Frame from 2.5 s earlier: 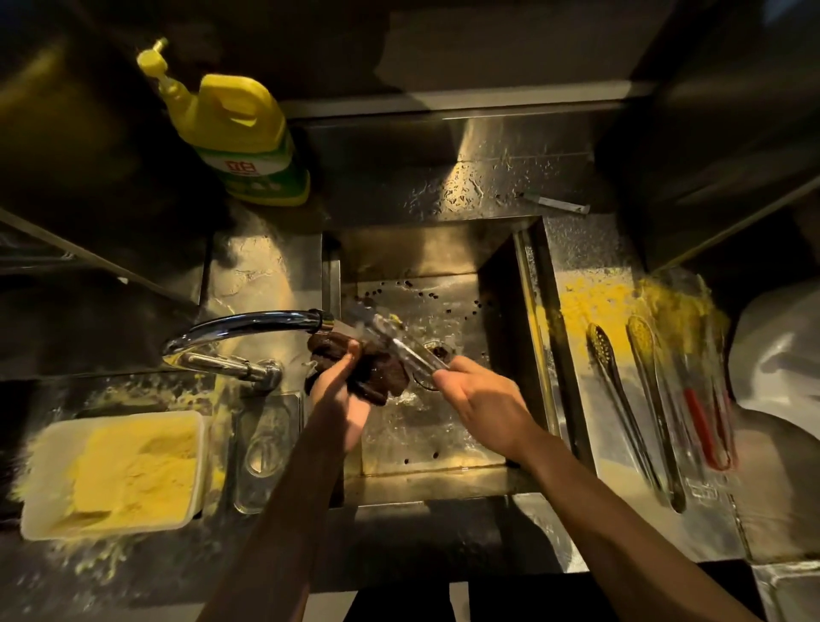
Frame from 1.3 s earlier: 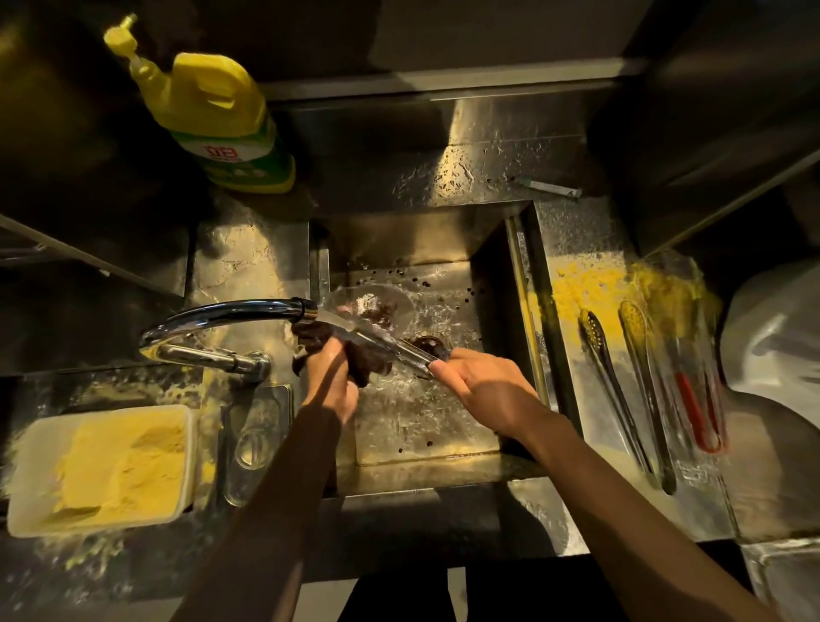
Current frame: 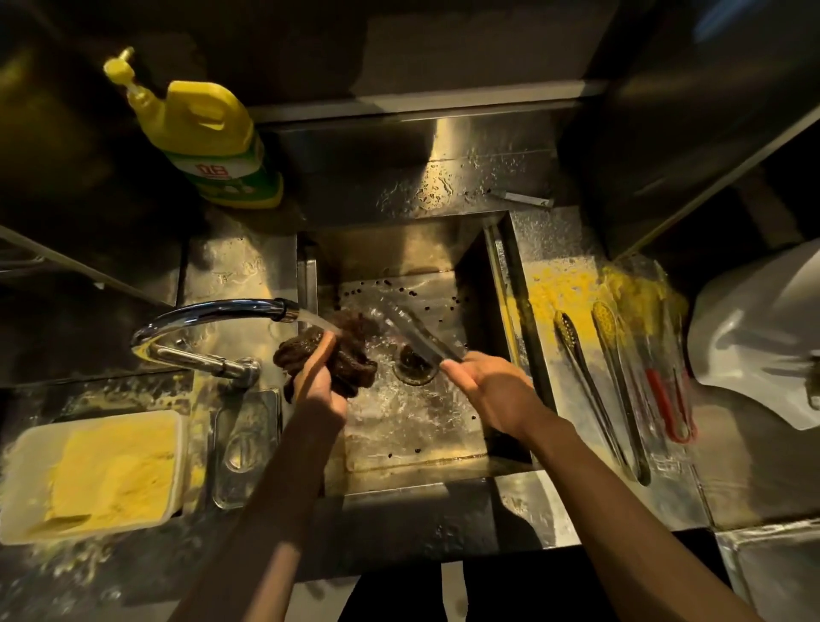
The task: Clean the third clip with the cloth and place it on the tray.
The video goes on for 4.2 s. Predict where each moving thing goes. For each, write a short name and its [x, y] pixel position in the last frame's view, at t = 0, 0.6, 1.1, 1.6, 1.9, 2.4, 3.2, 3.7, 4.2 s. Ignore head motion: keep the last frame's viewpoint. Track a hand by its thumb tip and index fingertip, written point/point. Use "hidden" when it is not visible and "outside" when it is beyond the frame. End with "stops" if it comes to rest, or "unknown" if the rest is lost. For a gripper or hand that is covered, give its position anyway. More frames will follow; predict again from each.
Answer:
dark brown cloth: [331, 358] [439, 334] [659, 315] outside outside outside hidden hidden outside
red-handled metal tongs: [433, 348] [542, 313] outside outside hidden hidden hidden hidden hidden
left hand: [339, 331]/[350, 333] [450, 315]/[441, 323] [682, 322]/[679, 316] outside outside outside unknown
right hand: [446, 362]/[463, 396] [526, 329]/[530, 341] [772, 350]/[773, 390] outside outside unknown

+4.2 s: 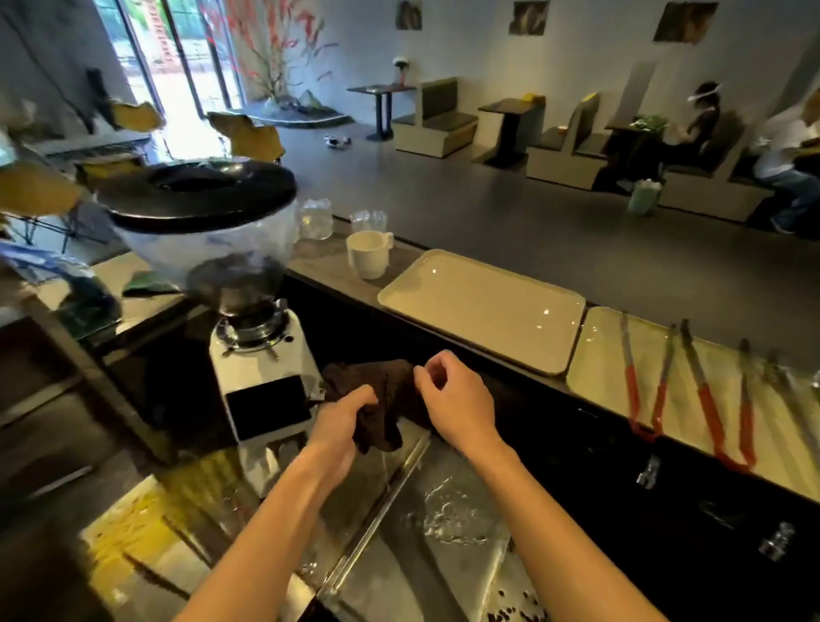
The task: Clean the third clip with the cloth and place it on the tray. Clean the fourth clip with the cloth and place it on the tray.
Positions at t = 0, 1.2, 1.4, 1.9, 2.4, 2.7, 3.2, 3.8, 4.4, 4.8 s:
dark brown cloth: [379, 395] [98, 585] [107, 571] [11, 604] outside outside outside outside outside outside
clear plastic tongs: [225, 515] [225, 515] [231, 517] [166, 528] outside outside outside outside outside outside
left hand: [380, 393]/[387, 397] [82, 606]/[109, 567] [80, 595]/[107, 557] outside/[17, 580] outside outside outside outside outside outside
right hand: [416, 366]/[424, 376] [185, 524]/[208, 513] [215, 514]/[225, 503] [152, 527]/[154, 529] outside outside outside outside outside outside

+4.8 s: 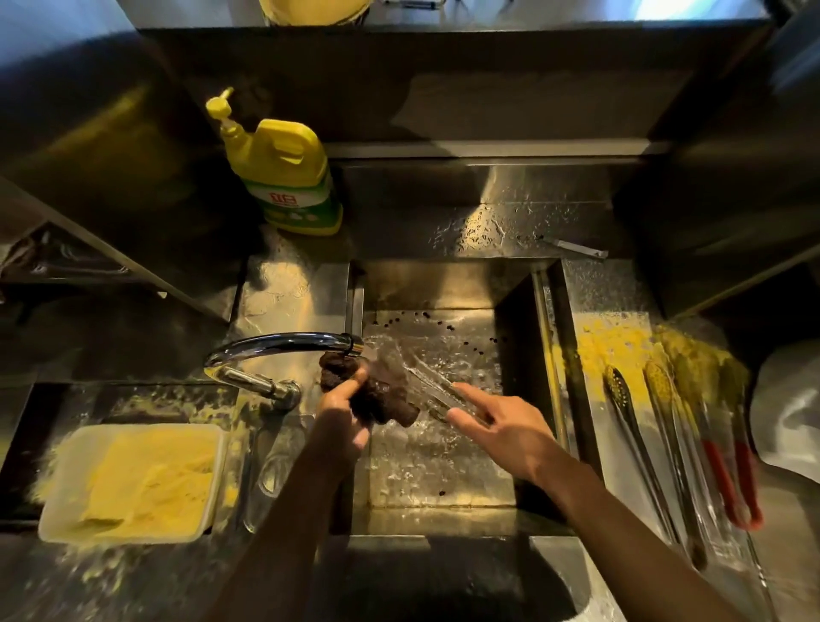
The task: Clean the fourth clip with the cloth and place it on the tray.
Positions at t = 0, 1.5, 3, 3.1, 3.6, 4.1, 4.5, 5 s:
dark brown cloth: [372, 389] [383, 374] [770, 408] outside hidden hidden hidden hidden
clear plastic tongs: [436, 391] [439, 363] outside outside hidden hidden hidden hidden
left hand: [366, 369]/[375, 363] [370, 359]/[392, 352] [803, 384]/outside outside unknown
right hand: [451, 407]/[454, 379] [451, 385]/[460, 367] outside outside unknown

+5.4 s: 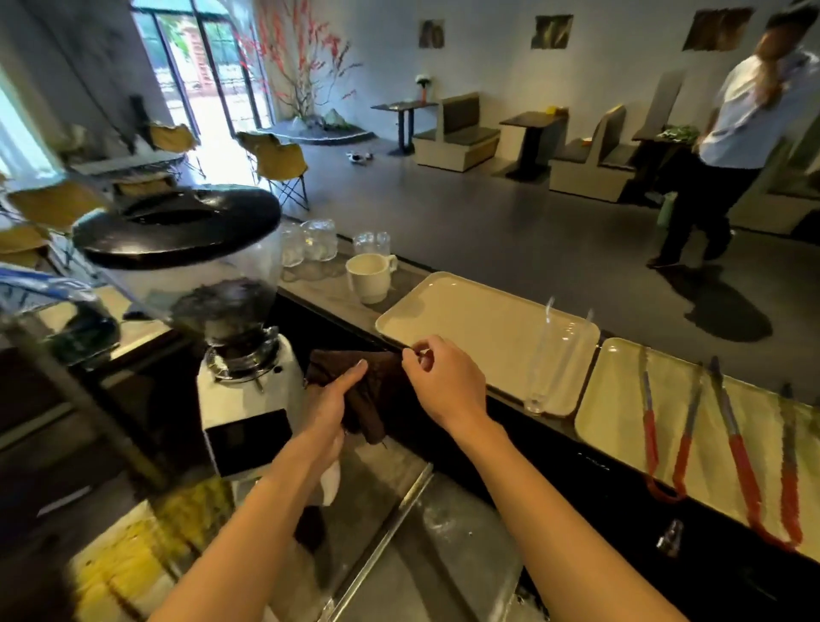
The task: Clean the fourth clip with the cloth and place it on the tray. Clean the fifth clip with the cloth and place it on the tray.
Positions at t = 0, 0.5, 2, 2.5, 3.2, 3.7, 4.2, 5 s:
dark brown cloth: [365, 387] outside outside outside outside outside outside outside
perforated steel tongs: [155, 617] [155, 617] [143, 604] [140, 606] outside outside outside outside
left hand: [369, 362]/[370, 363] [2, 534]/[13, 525] outside outside outside outside outside outside
right hand: [406, 345]/[412, 348] [63, 484]/[68, 489] [127, 615]/[139, 606] outside/[134, 618] outside outside outside outside

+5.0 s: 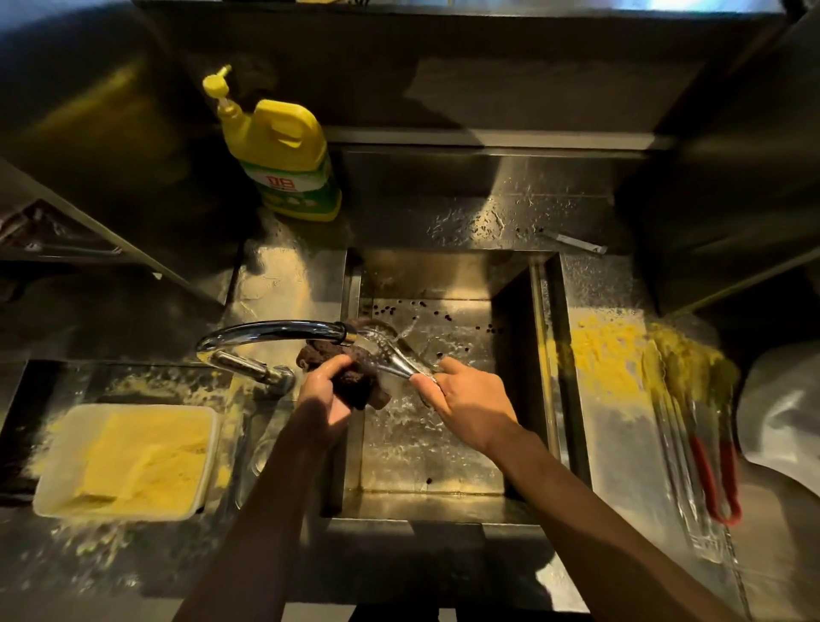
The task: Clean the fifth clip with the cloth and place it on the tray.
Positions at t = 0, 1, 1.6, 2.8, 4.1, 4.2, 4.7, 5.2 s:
dark brown cloth: [347, 372] [371, 355] [370, 361] [396, 375] [776, 447] outside outside hidden
perforated steel tongs: [413, 367] [404, 377] [415, 366] [491, 367] outside outside hidden hidden
left hand: [347, 360]/[363, 360] [373, 364]/[377, 366] [363, 362]/[365, 356] [410, 352]/[409, 351] outside outside unknown
right hand: [416, 375]/[434, 404] [404, 384]/[427, 411] [425, 372]/[446, 399] [482, 381]/[504, 408] outside outside unknown

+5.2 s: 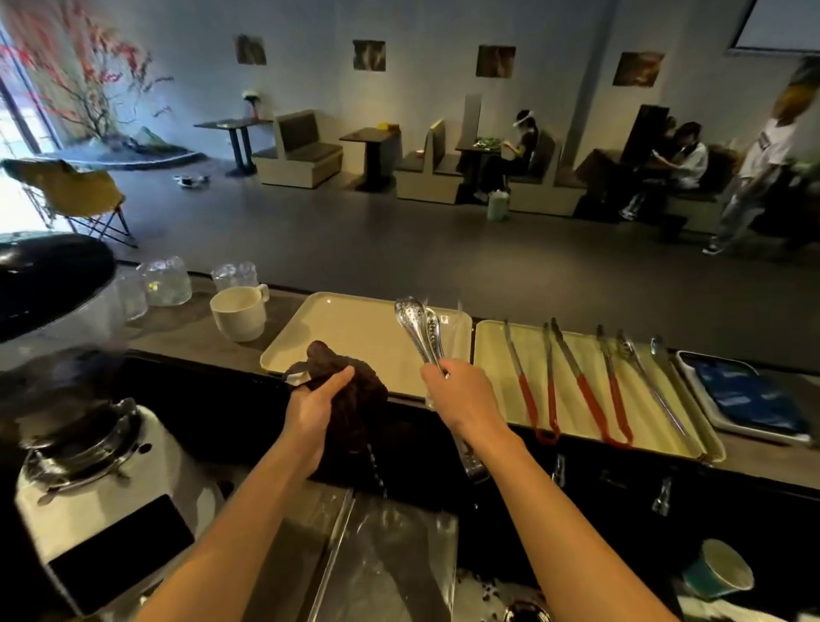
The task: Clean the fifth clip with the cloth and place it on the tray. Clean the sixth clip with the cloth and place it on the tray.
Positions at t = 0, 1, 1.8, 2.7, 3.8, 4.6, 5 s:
dark brown cloth: [348, 389] [323, 379] outside outside outside hidden hidden
perforated steel tongs: [439, 375] [399, 346] [336, 404] hidden hidden hidden hidden
left hand: [354, 368]/[354, 366] [327, 359]/[328, 357] outside outside outside unknown
right hand: [428, 366]/[440, 390] [377, 329]/[400, 324] [34, 588]/[64, 618] outside outside outside outside

